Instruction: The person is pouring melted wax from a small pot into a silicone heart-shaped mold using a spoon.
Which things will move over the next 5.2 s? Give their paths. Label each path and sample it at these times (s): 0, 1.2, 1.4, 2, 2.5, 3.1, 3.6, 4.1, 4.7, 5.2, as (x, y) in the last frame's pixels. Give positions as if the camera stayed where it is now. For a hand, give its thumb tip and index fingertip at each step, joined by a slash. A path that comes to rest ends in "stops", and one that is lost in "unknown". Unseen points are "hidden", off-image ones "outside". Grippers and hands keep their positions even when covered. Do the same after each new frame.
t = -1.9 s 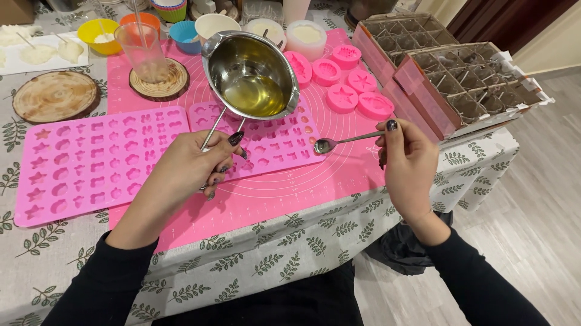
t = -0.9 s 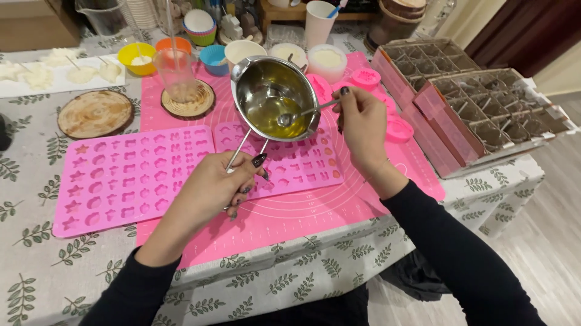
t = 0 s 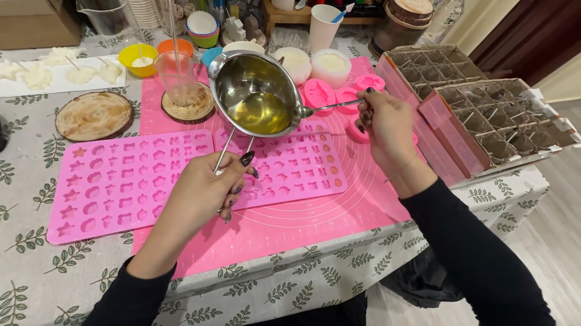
long metal spoon: (336, 106) (343, 116) (345, 110) (296, 117) (328, 105) (343, 118) (346, 105) (300, 107) (339, 116) (344, 128)
left hand: (243, 163)/(251, 174) (244, 165)/(252, 177) (245, 166)/(252, 177) (244, 176)/(255, 183) (244, 168)/(251, 181) (244, 168)/(250, 182) (245, 167)/(252, 180) (246, 176)/(255, 183) (243, 167)/(251, 179) (244, 166)/(252, 178)
right hand: (370, 93)/(359, 97) (371, 105)/(365, 105) (385, 98)/(373, 102) (330, 95)/(319, 101) (367, 93)/(356, 97) (374, 107)/(365, 109) (386, 100)/(375, 101) (329, 89)/(317, 93) (377, 104)/(366, 107) (373, 120)/(366, 119)

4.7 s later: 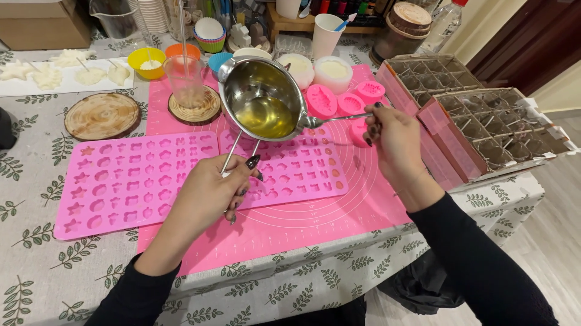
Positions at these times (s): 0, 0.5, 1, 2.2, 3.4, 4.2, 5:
long metal spoon: (340, 119) (346, 131) (349, 123) (344, 123) (310, 114) (346, 120) (348, 130)
right hand: (377, 108)/(366, 111) (374, 123)/(367, 122) (382, 123)/(370, 121) (377, 118)/(364, 119) (345, 100)/(332, 103) (383, 111)/(371, 114) (380, 124)/(368, 126)

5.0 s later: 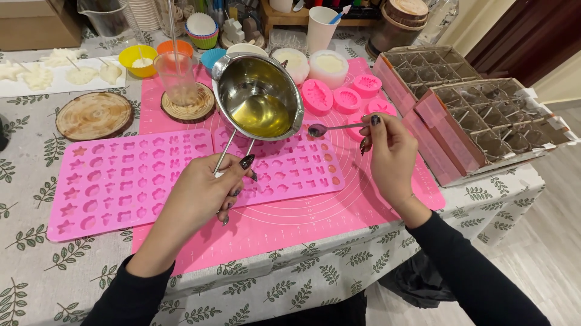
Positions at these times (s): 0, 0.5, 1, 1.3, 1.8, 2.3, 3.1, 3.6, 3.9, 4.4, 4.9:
long metal spoon: (343, 126) (349, 109) (299, 122) (305, 122) (343, 131) (345, 136) (346, 137) (329, 109) (303, 120) (324, 121) (347, 147)
right hand: (376, 119)/(363, 121) (390, 107)/(378, 107) (335, 107)/(322, 111) (344, 110)/(332, 113) (382, 122)/(369, 124) (382, 128)/(369, 131) (382, 131)/(371, 130) (374, 101)/(360, 103) (338, 107)/(326, 111) (363, 111)/(352, 115) (385, 137)/(373, 139)

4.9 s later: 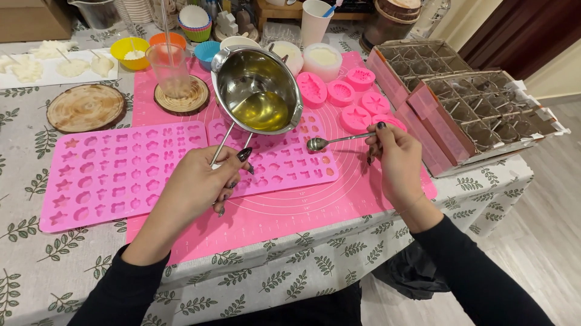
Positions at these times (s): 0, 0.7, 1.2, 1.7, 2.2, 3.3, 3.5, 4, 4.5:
long metal spoon: (344, 139) (345, 142) (316, 109) (310, 115) (343, 131) (331, 103) (348, 105) (360, 146) (350, 151)
right hand: (382, 128)/(370, 131) (380, 138)/(369, 137) (358, 99)/(344, 102) (347, 103)/(336, 108) (381, 120)/(369, 124) (375, 96)/(362, 95) (391, 99)/(377, 100) (399, 142)/(384, 143) (390, 161)/(378, 156)

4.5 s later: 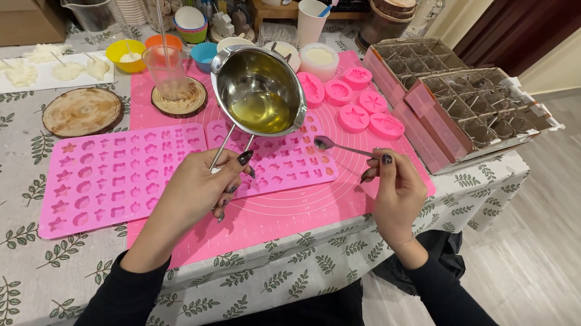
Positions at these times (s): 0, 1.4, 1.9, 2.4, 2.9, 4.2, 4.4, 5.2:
long metal spoon: (349, 149) (339, 168) (330, 165) (349, 151) (338, 167) (353, 149) (336, 111) (337, 126)
right hand: (388, 158)/(376, 153) (377, 188)/(368, 179) (369, 184)/(361, 176) (383, 169)/(376, 159) (374, 187)/(366, 177) (392, 159)/(380, 151) (382, 111)/(369, 107) (377, 116)/(365, 120)

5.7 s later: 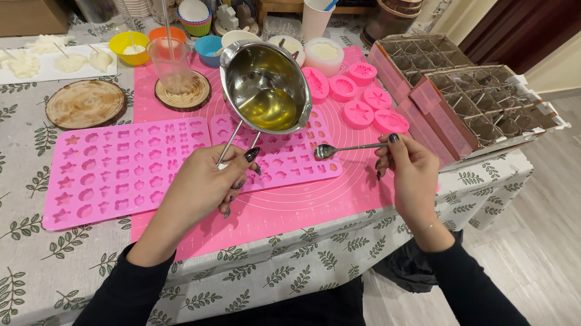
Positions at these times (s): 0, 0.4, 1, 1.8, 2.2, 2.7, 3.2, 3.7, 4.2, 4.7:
long metal spoon: (352, 148) (352, 149) (311, 115) (355, 153) (355, 159) (359, 152) (313, 114) (337, 119) (358, 157) (358, 151)
right hand: (395, 139)/(380, 141) (393, 150)/(381, 147) (350, 103)/(337, 105) (396, 145)/(384, 146) (401, 155)/(385, 156) (406, 149)/(391, 148) (352, 101)/(339, 105) (381, 112)/(367, 113) (404, 151)/(389, 152) (406, 145)/(390, 146)

